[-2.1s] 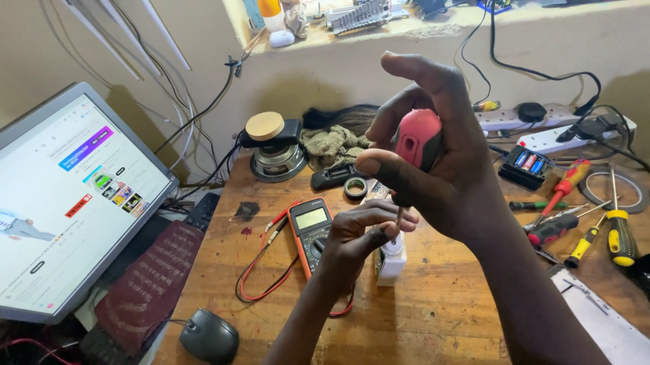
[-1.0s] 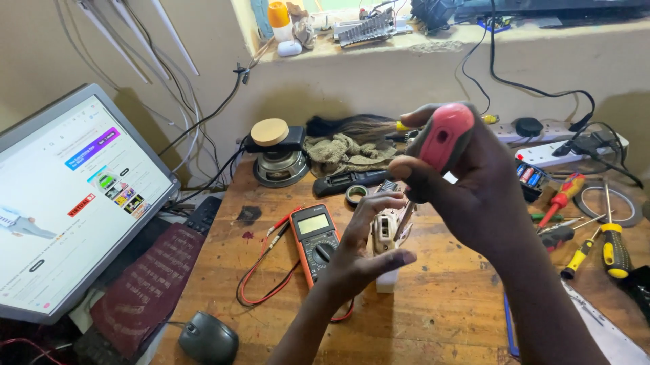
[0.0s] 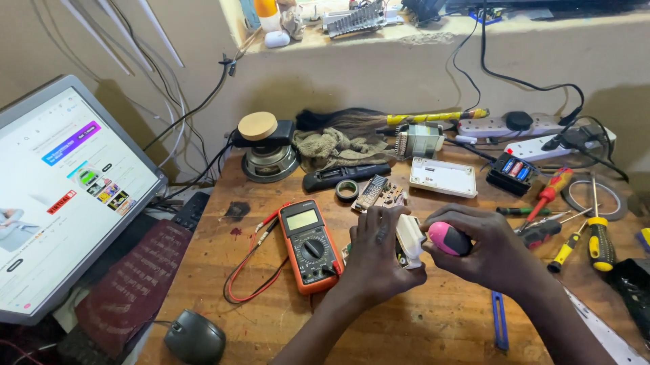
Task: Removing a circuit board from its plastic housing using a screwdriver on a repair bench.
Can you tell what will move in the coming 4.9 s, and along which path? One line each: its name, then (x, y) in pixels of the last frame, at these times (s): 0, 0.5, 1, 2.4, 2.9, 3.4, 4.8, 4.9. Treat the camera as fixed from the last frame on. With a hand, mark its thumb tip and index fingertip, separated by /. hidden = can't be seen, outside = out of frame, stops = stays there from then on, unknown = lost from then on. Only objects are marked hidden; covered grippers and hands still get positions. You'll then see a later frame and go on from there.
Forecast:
pink and black screwdriver: (450, 239) (450, 244) (441, 238) (520, 224) (513, 218) (480, 225) (459, 222) (461, 225)
white plastic housing with green circuit board: (406, 243) (408, 243) (406, 232) (422, 243) (422, 244) (420, 244) (434, 254) (436, 256)
left hand: (422, 269)/(408, 215) (423, 272)/(409, 217) (434, 250)/(400, 207) (436, 268)/(419, 215) (437, 269)/(420, 214) (435, 271)/(418, 216) (441, 279)/(431, 225) (445, 280)/(432, 223)
right hand: (422, 251)/(427, 232) (426, 251)/(430, 238) (424, 235)/(433, 236) (488, 237)/(498, 242) (496, 231)/(513, 204) (479, 243)/(484, 232) (462, 238)/(467, 230) (464, 243)/(469, 233)

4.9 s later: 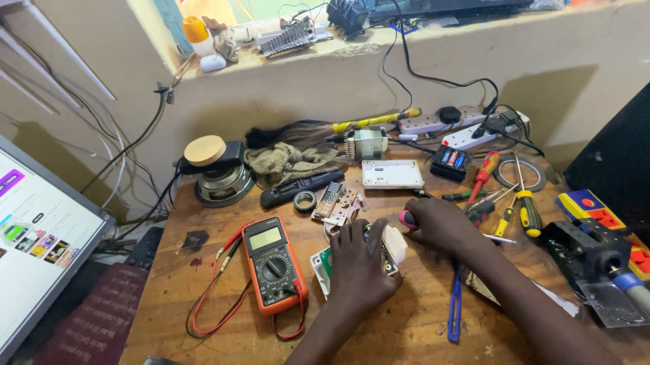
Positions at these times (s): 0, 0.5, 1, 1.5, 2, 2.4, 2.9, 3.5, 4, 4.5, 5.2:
pink and black screwdriver: (409, 219) (435, 221) (429, 228) (487, 238) (494, 201) (456, 158) (503, 168) (423, 196) (376, 153) (366, 140) (364, 141)
white plastic housing with green circuit board: (389, 252) (394, 255) (392, 253) (400, 261) (407, 270) (376, 265) (373, 269) (367, 262) (367, 250) (352, 236) (354, 238)
left hand: (400, 274)/(382, 222) (404, 278)/(390, 226) (400, 278)/(389, 224) (405, 286)/(399, 232) (414, 296)/(414, 240) (399, 288)/(368, 231) (393, 284)/(368, 236) (383, 278)/(365, 231) (385, 269)/(369, 222) (369, 256)/(353, 207) (372, 260)/(355, 212)
right hand: (415, 236)/(417, 226) (440, 241)/(441, 232) (435, 247)/(442, 238) (480, 264)/(484, 256) (470, 217)/(462, 196) (448, 148)/(449, 138) (502, 174)/(488, 159) (401, 206)/(406, 175) (378, 172)/(379, 126) (351, 150)/(369, 110) (385, 129)/(372, 106)

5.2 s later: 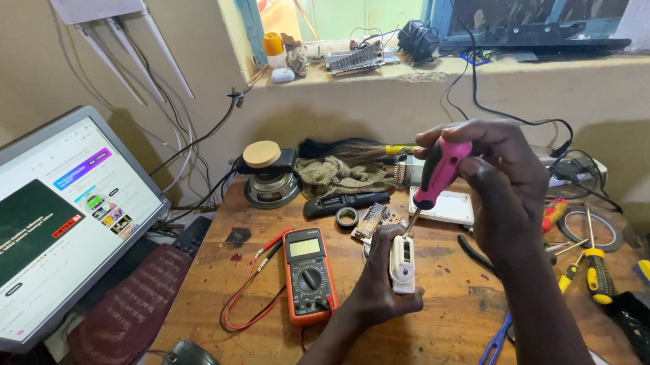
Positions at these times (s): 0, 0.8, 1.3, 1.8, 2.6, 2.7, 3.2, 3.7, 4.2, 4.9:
pink and black screwdriver: (439, 172) (439, 172) (444, 174) (455, 189) (480, 196) (479, 204) (459, 203) (457, 202) (470, 206) (494, 232)
white plastic housing with green circuit board: (402, 265) (403, 267) (405, 269) (407, 273) (411, 281) (413, 283) (408, 279) (402, 272) (406, 285) (411, 287)
left hand: (418, 292)/(407, 239) (419, 294)/(411, 239) (422, 295)/(411, 241) (423, 298)/(414, 245) (428, 302)/(416, 251) (429, 304)/(419, 252) (426, 301)/(411, 250) (424, 298)/(408, 244) (422, 306)/(413, 256) (427, 311)/(420, 257)
right hand: (465, 164)/(453, 139) (436, 175)/(455, 135) (445, 181)/(458, 140) (456, 177)/(464, 156) (520, 190)/(508, 155) (526, 192)/(501, 172) (480, 198)/(465, 167) (491, 189)/(478, 184) (513, 198)/(473, 180) (569, 179)/(474, 216)

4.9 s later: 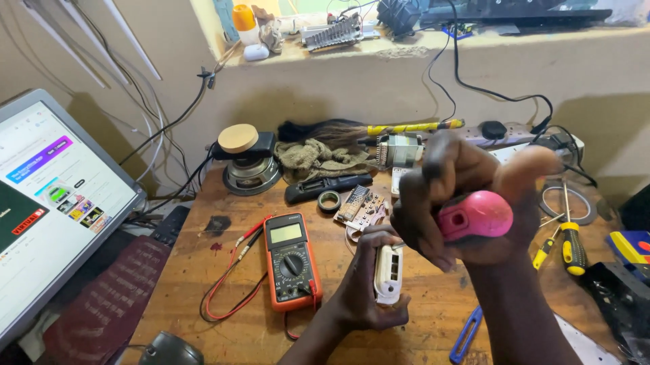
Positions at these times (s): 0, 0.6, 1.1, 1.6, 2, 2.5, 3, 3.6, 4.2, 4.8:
pink and black screwdriver: (465, 219) (454, 205) (456, 196) (460, 205) (466, 205) (470, 195) (500, 191) (515, 188) (408, 169) (369, 148)
white plastic housing with green circuit board: (388, 274) (391, 276) (387, 272) (391, 275) (388, 271) (389, 271) (388, 271) (387, 279) (374, 259) (363, 257)
left hand: (404, 297)/(396, 243) (408, 297)/(400, 245) (407, 295)/(394, 242) (411, 299)/(400, 244) (408, 293)/(397, 241) (408, 294)/(397, 240) (405, 295)/(397, 238) (404, 296)/(393, 247) (398, 281)/(377, 229) (386, 264)/(380, 220)
right hand: (548, 156)/(443, 201) (535, 246)/(451, 176) (551, 213)/(448, 167) (541, 211)/(451, 192) (543, 159)/(448, 176) (569, 209)/(467, 142) (611, 136)/(488, 143) (606, 126)/(504, 158) (431, 147)/(418, 126) (356, 143)/(370, 108)

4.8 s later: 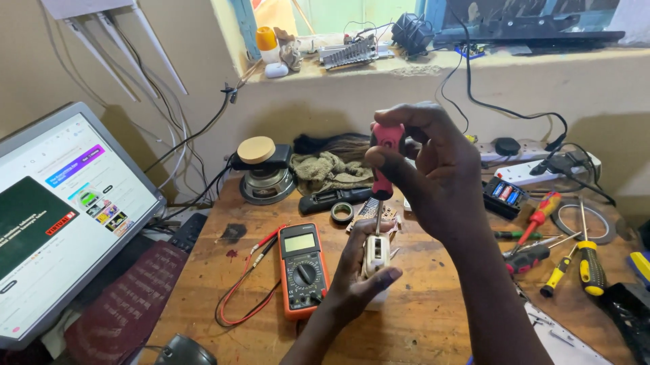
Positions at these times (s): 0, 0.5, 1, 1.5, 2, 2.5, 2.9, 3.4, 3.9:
pink and black screwdriver: (385, 160) (378, 164) (399, 163) (390, 153) (383, 151) (383, 149) (383, 150) (377, 150) (376, 154)
white plastic housing with green circuit board: (377, 264) (374, 271) (374, 273) (374, 272) (373, 271) (372, 270) (369, 272) (367, 274) (363, 276)
left hand: (399, 271)/(393, 229) (369, 226)/(390, 229) (392, 227)/(375, 228) (391, 223)/(388, 217) (379, 218)/(386, 217) (376, 208)/(387, 210) (384, 214)/(386, 208) (391, 214)/(369, 195) (387, 236)/(378, 197)
right hand: (373, 156)/(387, 124) (382, 157)/(375, 125) (360, 165)/(373, 112) (350, 164)/(365, 104) (338, 168)/(362, 105) (342, 163)/(363, 102) (340, 167)/(365, 101) (340, 169)/(366, 102) (340, 164)/(362, 107)

